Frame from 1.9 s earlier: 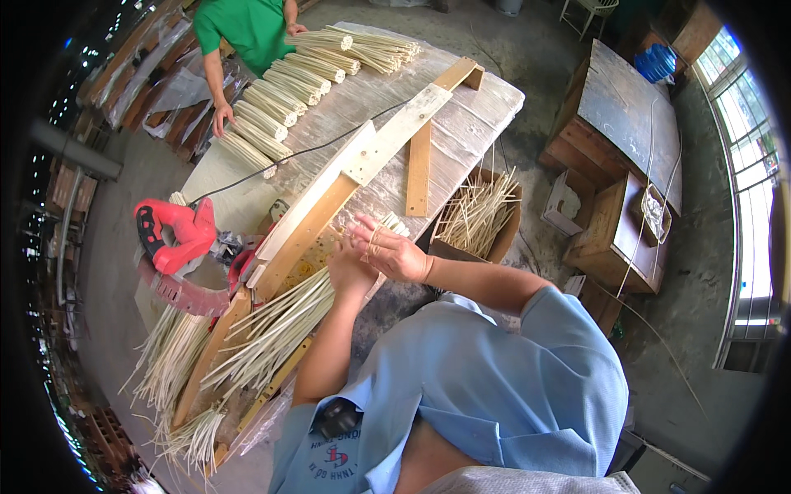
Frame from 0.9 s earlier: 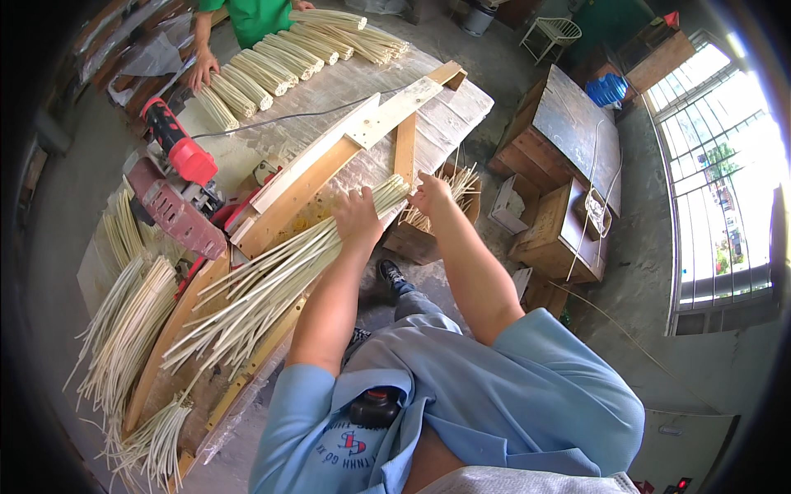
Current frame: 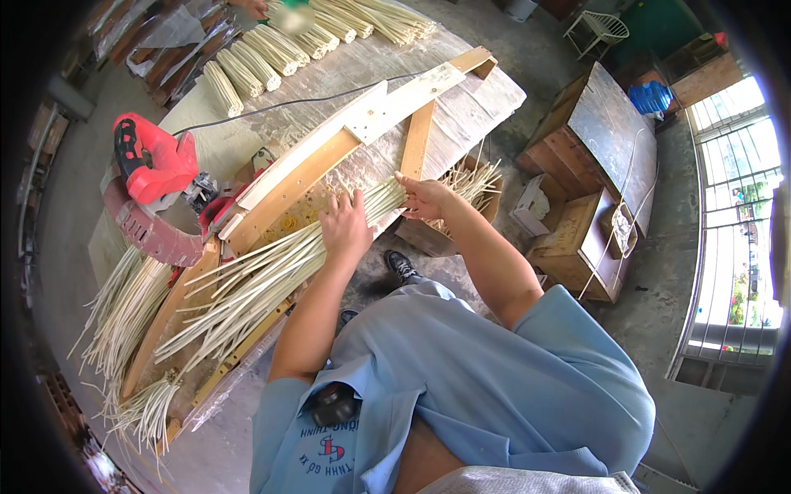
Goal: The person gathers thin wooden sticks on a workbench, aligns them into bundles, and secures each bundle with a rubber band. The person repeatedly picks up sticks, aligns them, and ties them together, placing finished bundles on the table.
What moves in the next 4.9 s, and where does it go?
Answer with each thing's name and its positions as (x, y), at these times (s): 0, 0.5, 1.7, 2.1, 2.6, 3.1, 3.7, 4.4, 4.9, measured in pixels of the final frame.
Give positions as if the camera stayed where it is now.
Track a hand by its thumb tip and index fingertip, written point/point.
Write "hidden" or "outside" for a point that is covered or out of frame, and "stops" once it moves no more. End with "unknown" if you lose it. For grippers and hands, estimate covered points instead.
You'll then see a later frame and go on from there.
thick bundle of pale sticks: (284, 266) (286, 269) (255, 286) (256, 270) (269, 228) (220, 306) (231, 335) (247, 281) (255, 278)
yellow rubber band: (395, 193) (399, 194) (371, 189) (393, 136) (413, 69) (268, 193) (287, 229) (361, 179) (370, 174)
left hand: (370, 228)/(357, 196) (369, 229)/(358, 199) (350, 225)/(335, 190) (358, 197)/(338, 143) (325, 234)/(288, 131) (242, 320)/(202, 270) (258, 332)/(225, 288) (342, 244)/(316, 198) (339, 206)/(342, 208)
right hand: (394, 174)/(395, 192) (380, 181)/(381, 194) (396, 211)/(367, 190) (419, 147)/(378, 99) (455, 82)/(406, 44) (328, 205)/(328, 206) (316, 230)/(317, 228) (371, 225)/(376, 219) (415, 173)/(415, 176)

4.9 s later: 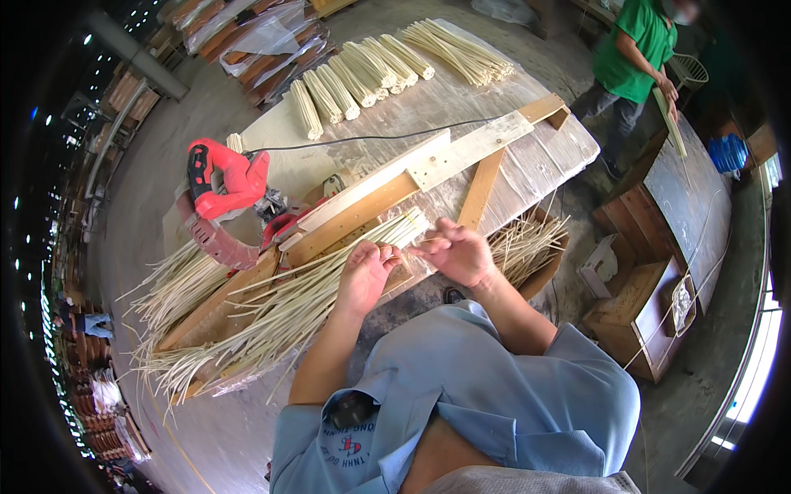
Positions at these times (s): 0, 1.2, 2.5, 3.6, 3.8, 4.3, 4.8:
thick bundle of pale sticks: (303, 290) (303, 290) (323, 244) (300, 287) (297, 290) (302, 290) (305, 279)
yellow rubber band: (405, 254) (395, 252) hidden (397, 209) (394, 209) (391, 205) (388, 207)
left hand: (376, 250)/(378, 253) (384, 238)/(379, 229) (373, 213)/(383, 216) (387, 214)/(384, 215) (386, 214)/(383, 214) (388, 213)/(385, 214) (384, 216)/(379, 217)
right hand: (451, 230)/(451, 232) (398, 277)/(408, 280) (371, 221)/(393, 192) (395, 206)/(413, 216) (392, 206)/(412, 209) (387, 202)/(416, 208) (386, 202)/(411, 213)

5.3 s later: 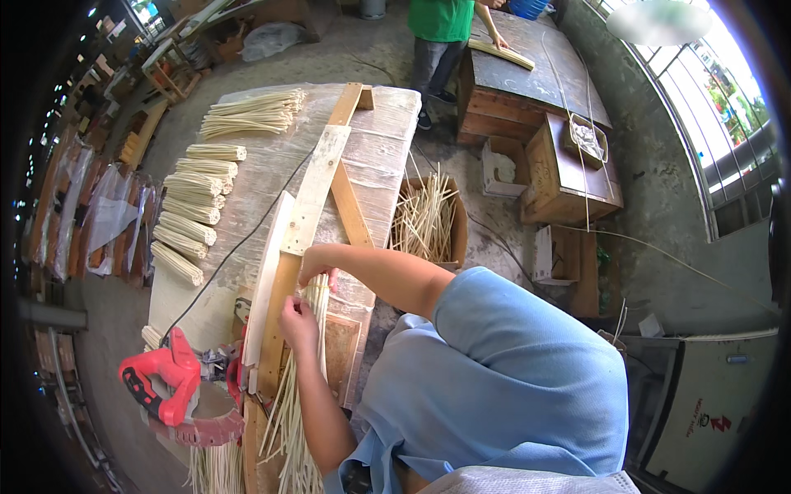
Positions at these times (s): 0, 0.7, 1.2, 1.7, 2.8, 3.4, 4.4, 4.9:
thick bundle of pale sticks: (292, 398) (294, 397) (298, 398) (304, 364) (276, 357) (268, 348) (253, 344) (251, 342)
yellow rubber band: hidden (321, 282) (313, 267) (302, 245) (263, 216) (246, 192) (216, 156) (230, 116)
yellow rubber band: (300, 294) hidden hidden hidden (273, 288) (253, 308) (250, 331) hidden
left hand: (302, 302)/(301, 303) (300, 303)/(302, 307) (302, 309)/(300, 313) (342, 381)/(276, 367) (315, 403)/(279, 389) (304, 394)/(277, 384) (293, 380)/(257, 359) (294, 377)/(227, 360)
right hand: (299, 288)/(319, 286) (311, 261)/(318, 298) (309, 285)/(304, 291) (298, 249)/(281, 250) (269, 265)/(232, 269) (239, 252)/(217, 254) (228, 312)/(212, 294) (223, 285)/(219, 277)

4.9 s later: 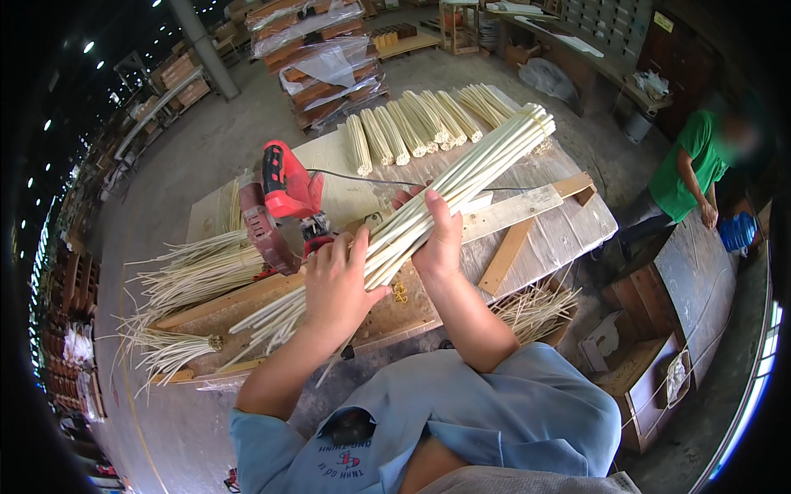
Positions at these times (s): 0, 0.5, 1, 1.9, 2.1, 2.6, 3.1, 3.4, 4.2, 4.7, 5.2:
thick bundle of pale sticks: (395, 241) (358, 244) (294, 277) (229, 288) (233, 292) (232, 288) (229, 301) (228, 295) (150, 273) (184, 290) (154, 324)
yellow rubber band: (539, 121) (525, 151) (478, 220) hidden hidden hidden hidden hidden hidden hidden hidden
left hand: (383, 292)/(366, 229) (385, 294)/(381, 265) (277, 294)/(279, 268) (246, 320)/(253, 279) (234, 313)/(249, 272) (232, 309)/(232, 285) (201, 309)/(213, 281) (205, 305)/(201, 279) (80, 262)/(78, 245) (197, 306)/(190, 290) (178, 323)/(172, 307)
right hand: (431, 194)/(426, 187) (425, 184)/(422, 185) (367, 257)/(343, 248) (327, 347)/(303, 328) (323, 352)/(300, 328) (308, 350)/(294, 311) (310, 359)/(290, 319) (318, 357)/(303, 312) (152, 329)/(128, 260) (228, 336)/(224, 299) (225, 347)/(215, 317)

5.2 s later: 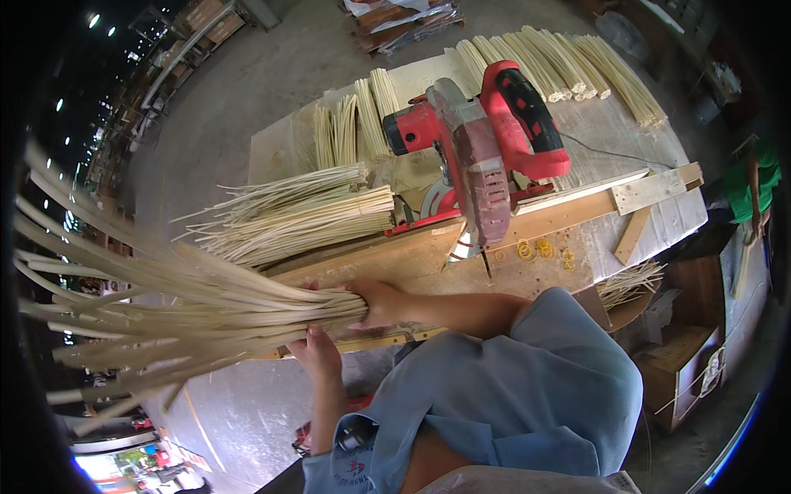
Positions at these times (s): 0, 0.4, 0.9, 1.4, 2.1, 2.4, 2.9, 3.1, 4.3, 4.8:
thick bundle of pale sticks: (247, 315) (217, 277) (269, 192) (277, 193) (277, 193) (277, 193) (277, 193) (277, 193) hidden hidden
thinner bundle of pale sticks: (284, 366) (284, 366) (284, 366) (218, 331) (193, 259) (210, 247) (186, 288) (198, 308) (479, 304) (484, 302)
left hand: (309, 324)/(280, 292) (254, 310)/(256, 299) (301, 328)/(310, 326) (287, 330)/(301, 324) (297, 321)/(308, 316) (289, 312)/(298, 307) (239, 302)/(252, 268) (242, 309)/(255, 270) (518, 302)/(517, 285) (520, 305)/(520, 286)
right hand: (351, 327)/(336, 289) (328, 277)/(317, 238) (341, 192)/(331, 158) (312, 319)/(313, 296) (303, 238)/(301, 207) (312, 239)/(315, 212) (305, 300)/(307, 275) (328, 318)/(329, 292) (504, 304)/(503, 282) (575, 250)/(576, 249)

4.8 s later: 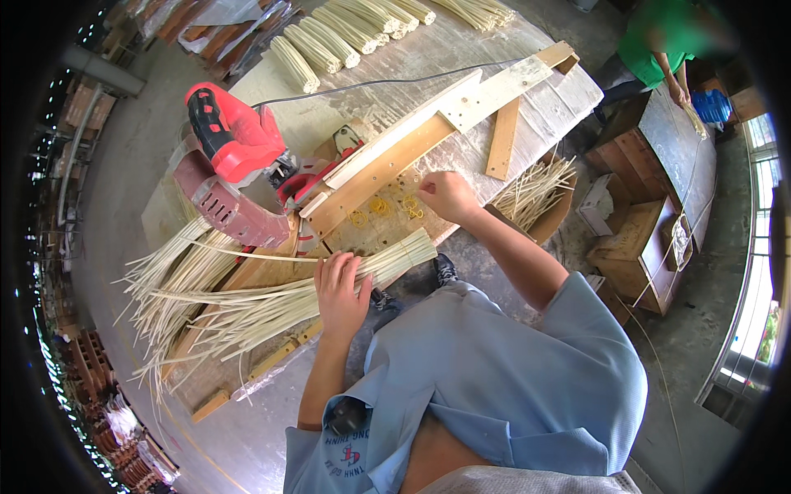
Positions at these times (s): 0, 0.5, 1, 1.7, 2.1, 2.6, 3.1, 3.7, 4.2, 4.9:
thinner bundle of pale sticks: (303, 299) (301, 299) (307, 299) (307, 299) (307, 299) (307, 299) (309, 296) (319, 293) stops
yellow rubber band: hidden hidden (407, 232) (390, 214) (405, 228) (430, 223) (450, 246) (441, 249) (429, 263) (431, 274)
left hand: (369, 278)/(358, 261) (365, 257)/(356, 246) (404, 236)/(401, 240) (383, 217)/(379, 219) (403, 227)/(399, 230) (412, 226)/(408, 228) (414, 266)/(403, 229) (410, 273)/(401, 251) (415, 280)/(409, 256) (408, 276)/(405, 242)
right hand: (420, 193)/(424, 191) (393, 193)/(398, 192) (413, 227)/(417, 217) (401, 219)/(403, 212) (411, 230)/(409, 229) (467, 227)/(453, 235) (453, 242)/(446, 240) (443, 256)/(432, 238) (426, 264)/(405, 252) (447, 251)/(440, 292)

